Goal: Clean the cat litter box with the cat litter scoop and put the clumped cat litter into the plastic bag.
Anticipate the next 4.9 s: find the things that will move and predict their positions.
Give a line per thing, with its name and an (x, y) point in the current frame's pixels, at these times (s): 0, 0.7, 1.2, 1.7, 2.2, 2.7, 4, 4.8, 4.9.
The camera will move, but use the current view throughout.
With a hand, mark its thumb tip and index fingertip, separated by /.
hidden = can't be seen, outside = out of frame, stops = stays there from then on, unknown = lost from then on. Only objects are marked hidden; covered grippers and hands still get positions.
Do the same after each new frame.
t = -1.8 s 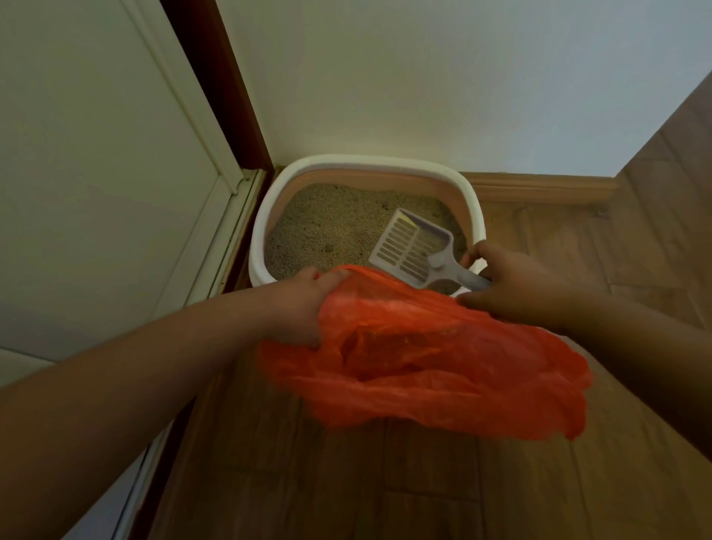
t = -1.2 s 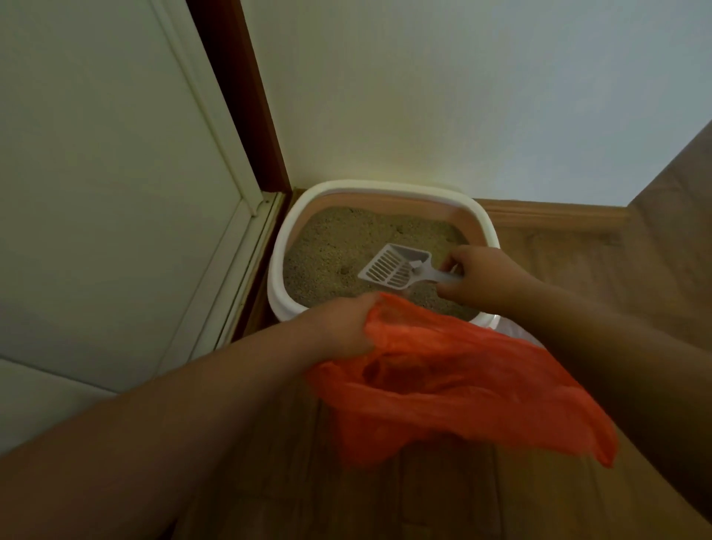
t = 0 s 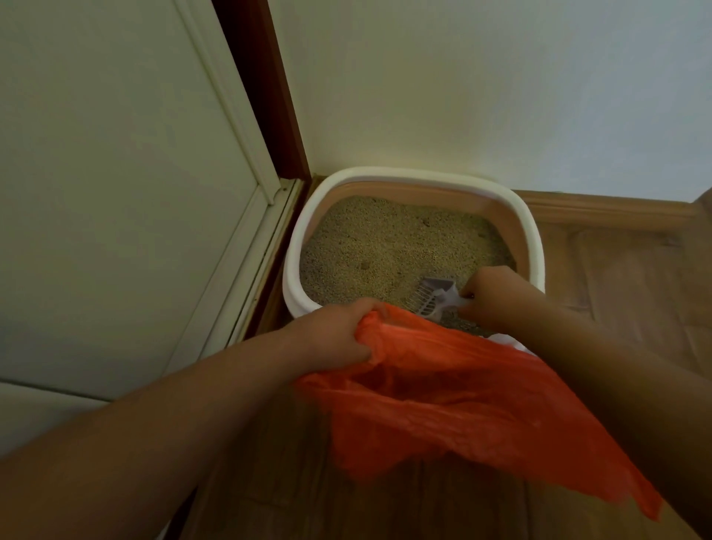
grey slotted litter scoop: (439, 297) (376, 266) (398, 235) (450, 249) (468, 262) (459, 343) (484, 278) (467, 246) (461, 243)
red plastic bag: (458, 401) (394, 385) (433, 392) (474, 403) (476, 406) (473, 406) (470, 401) (455, 385) (452, 384)
left hand: (370, 348)/(387, 309) (353, 326)/(358, 284) (362, 323)/(369, 276) (398, 329)/(402, 278) (374, 323)/(395, 283) (357, 306)/(381, 281) (369, 315)/(382, 284) (365, 297)/(377, 265) (366, 295)/(381, 263)
right hand: (453, 302)/(478, 317) (392, 275)/(394, 281) (420, 259)/(421, 248) (478, 276)/(480, 260) (519, 290)/(512, 266) (520, 339)/(491, 326) (524, 302)/(527, 290) (488, 255)/(495, 255) (473, 245)/(485, 252)

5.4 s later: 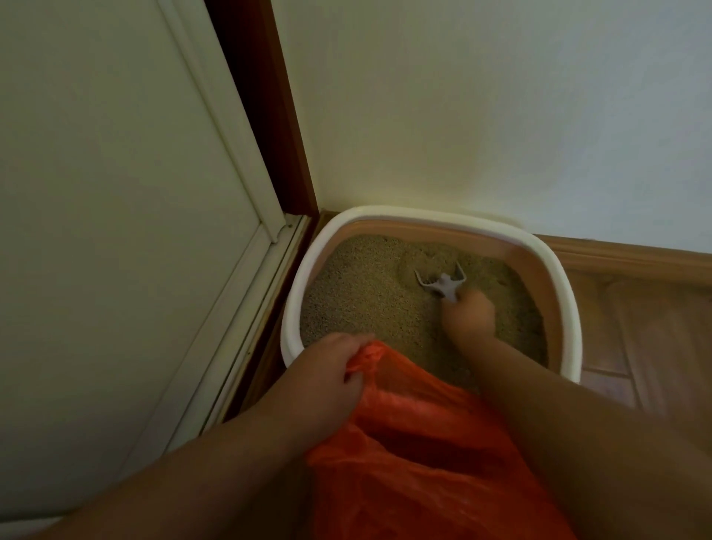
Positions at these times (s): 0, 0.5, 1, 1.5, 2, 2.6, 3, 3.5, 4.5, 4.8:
grey slotted litter scoop: (443, 283) (434, 274) (464, 315) (493, 337) (496, 415) (501, 432) (498, 441) (487, 349) (532, 321) (531, 316)
red plastic bag: (428, 457) (457, 479) (507, 521) (503, 523) (504, 527) (504, 521) (502, 522) (495, 521) (521, 533) (525, 528)
left hand: (362, 359)/(378, 320) (368, 375)/(388, 333) (390, 402)/(417, 359) (402, 473)/(396, 356) (404, 486)/(399, 341) (407, 473)/(403, 330) (403, 471)/(399, 332) (382, 475)/(398, 379) (424, 439)/(435, 432) (429, 442)/(441, 435)
right hand: (452, 301)/(452, 301) (458, 304)/(457, 293) (509, 348)/(502, 332) (569, 382)/(559, 353) (581, 420)/(557, 395) (587, 426)/(546, 399) (566, 444)/(537, 412) (558, 361)/(552, 335) (565, 294)/(545, 288) (542, 299)/(537, 289)

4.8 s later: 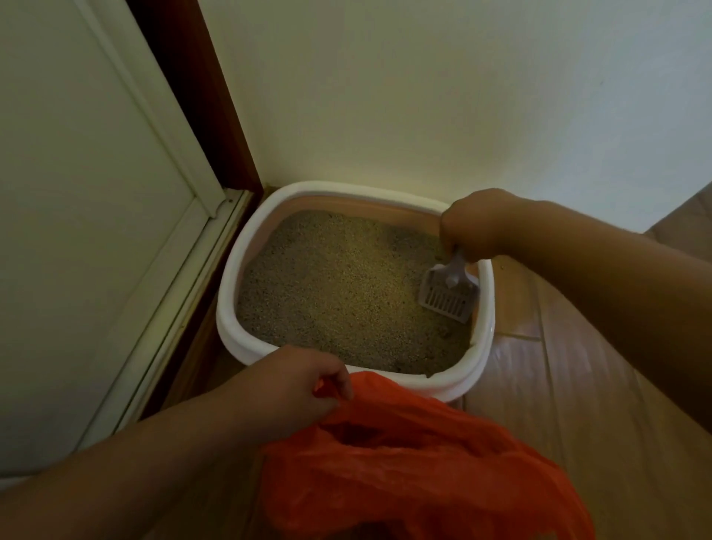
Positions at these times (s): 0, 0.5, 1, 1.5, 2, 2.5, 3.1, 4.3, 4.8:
grey slotted litter scoop: (451, 286) (455, 305) (452, 322) (440, 337) (394, 344) (374, 347) (319, 329) (361, 275) (369, 272)
red plastic bag: (417, 465) (411, 466) (409, 466) (406, 467) (395, 462) (389, 459) (366, 457) (365, 452) (371, 454)
left hand: (342, 399)/(353, 393) (336, 399)/(345, 392) (314, 404)/(325, 395) (304, 398)/(318, 393) (290, 390)/(304, 376) (277, 391)/(291, 374) (263, 384)/(277, 368) (284, 360)/(297, 340) (297, 362)/(312, 337)
right hand: (459, 270)/(457, 261) (478, 286)/(460, 280) (472, 310)/(459, 303) (459, 335)/(454, 325) (416, 346)/(414, 338) (391, 352)/(401, 351) (331, 335)/(342, 336) (394, 300)/(398, 292) (407, 299)/(413, 288)

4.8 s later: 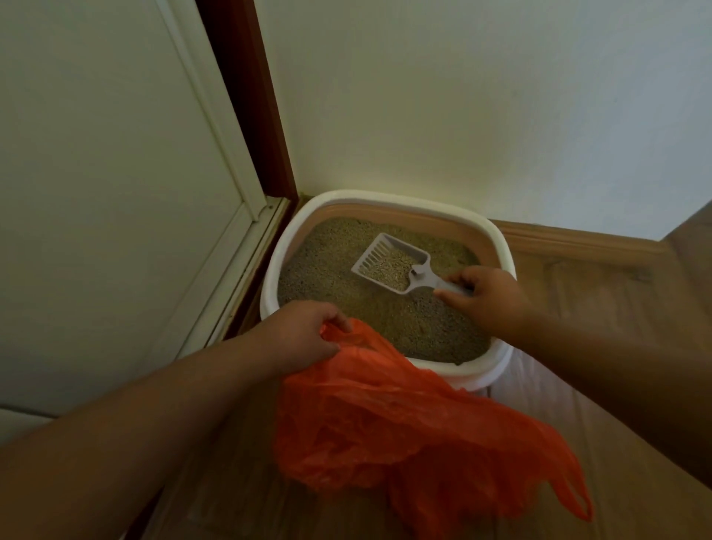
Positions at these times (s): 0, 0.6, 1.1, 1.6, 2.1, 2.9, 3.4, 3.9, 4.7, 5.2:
grey slotted litter scoop: (403, 268) (407, 265) (417, 273) (415, 267) (380, 341) (374, 357) (370, 349) (377, 325) (470, 317) (450, 334)
red plastic bag: (409, 429) (409, 427) (412, 434) (404, 423) (400, 423) (401, 424) (403, 421) (402, 421) (393, 436) (390, 437)
left hand: (340, 345)/(353, 324) (329, 355)/(344, 313) (312, 418)/(326, 328) (306, 402)/(321, 298) (307, 391)/(320, 287) (310, 389)/(324, 283) (309, 386)/(323, 283) (309, 378)/(323, 283) (305, 376)/(332, 353) (297, 378)/(321, 356)
right hand: (439, 292)/(443, 283) (444, 288)/(448, 281) (456, 296)/(460, 290) (460, 292)/(460, 280) (438, 337)/(424, 320) (425, 350)/(404, 338) (422, 344)/(406, 327) (432, 327)/(424, 313) (495, 319)/(496, 308) (470, 330)/(487, 330)

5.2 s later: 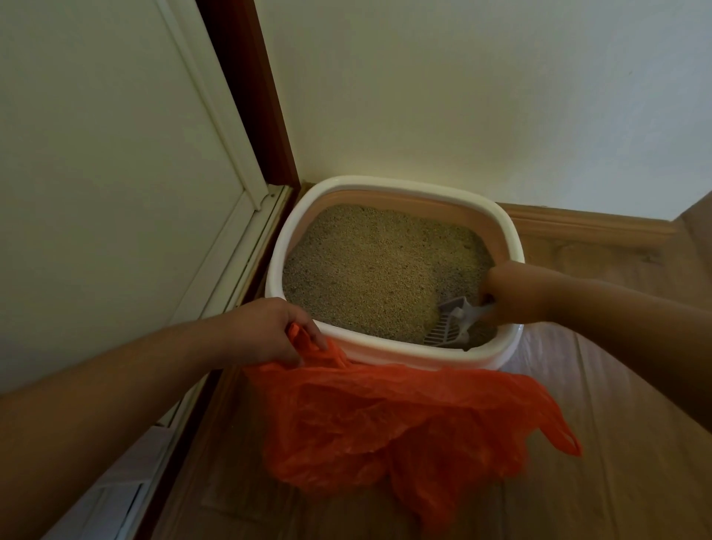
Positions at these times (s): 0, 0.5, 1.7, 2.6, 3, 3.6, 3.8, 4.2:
grey slotted litter scoop: (457, 320) (461, 315) (452, 322) (354, 316) (341, 307) (329, 280) (322, 258) (355, 244)
red plastic bag: (398, 423) (398, 420) (400, 423) (395, 414) (392, 411) (384, 411) (385, 413) (400, 410)
left hand: (304, 366)/(327, 344) (304, 364)/(328, 344) (303, 366)/(326, 344) (296, 363)/(319, 343) (295, 363)/(316, 340) (292, 365)/(313, 342) (291, 369)/(312, 347) (298, 359)/(319, 334)
right hand: (478, 316)/(494, 315) (483, 311)/(490, 305) (483, 318)/(479, 310) (368, 325)/(378, 321) (357, 316)/(362, 308) (348, 293)/(352, 283) (347, 280)/(351, 270) (386, 268)/(391, 259)

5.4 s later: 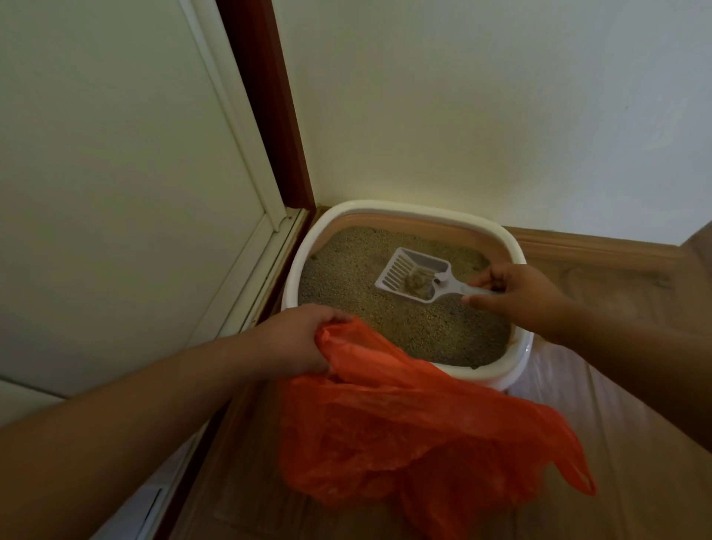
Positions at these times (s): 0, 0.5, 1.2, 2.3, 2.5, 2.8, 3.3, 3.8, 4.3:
grey slotted litter scoop: (425, 279) (428, 277) (403, 313) (387, 358) (388, 350) (398, 299) (369, 318) (342, 316) (352, 270)
red plastic bag: (421, 429) (422, 424) (420, 422) (422, 423) (422, 423) (415, 434) (412, 437) (397, 431) (401, 421)
left hand: (336, 373)/(355, 310) (336, 373)/(354, 297) (331, 392)/(339, 289) (327, 388)/(337, 284) (326, 390)/(335, 286) (316, 400)/(348, 333) (310, 395)/(340, 357) (308, 394)/(334, 356) (319, 374)/(342, 335)
right hand: (464, 299)/(468, 290) (472, 301)/(473, 289) (460, 323)/(452, 307) (436, 350)/(419, 335) (442, 346)/(425, 331) (451, 310)/(446, 296) (400, 320)/(402, 321) (364, 324)/(365, 324) (378, 281)/(382, 284)

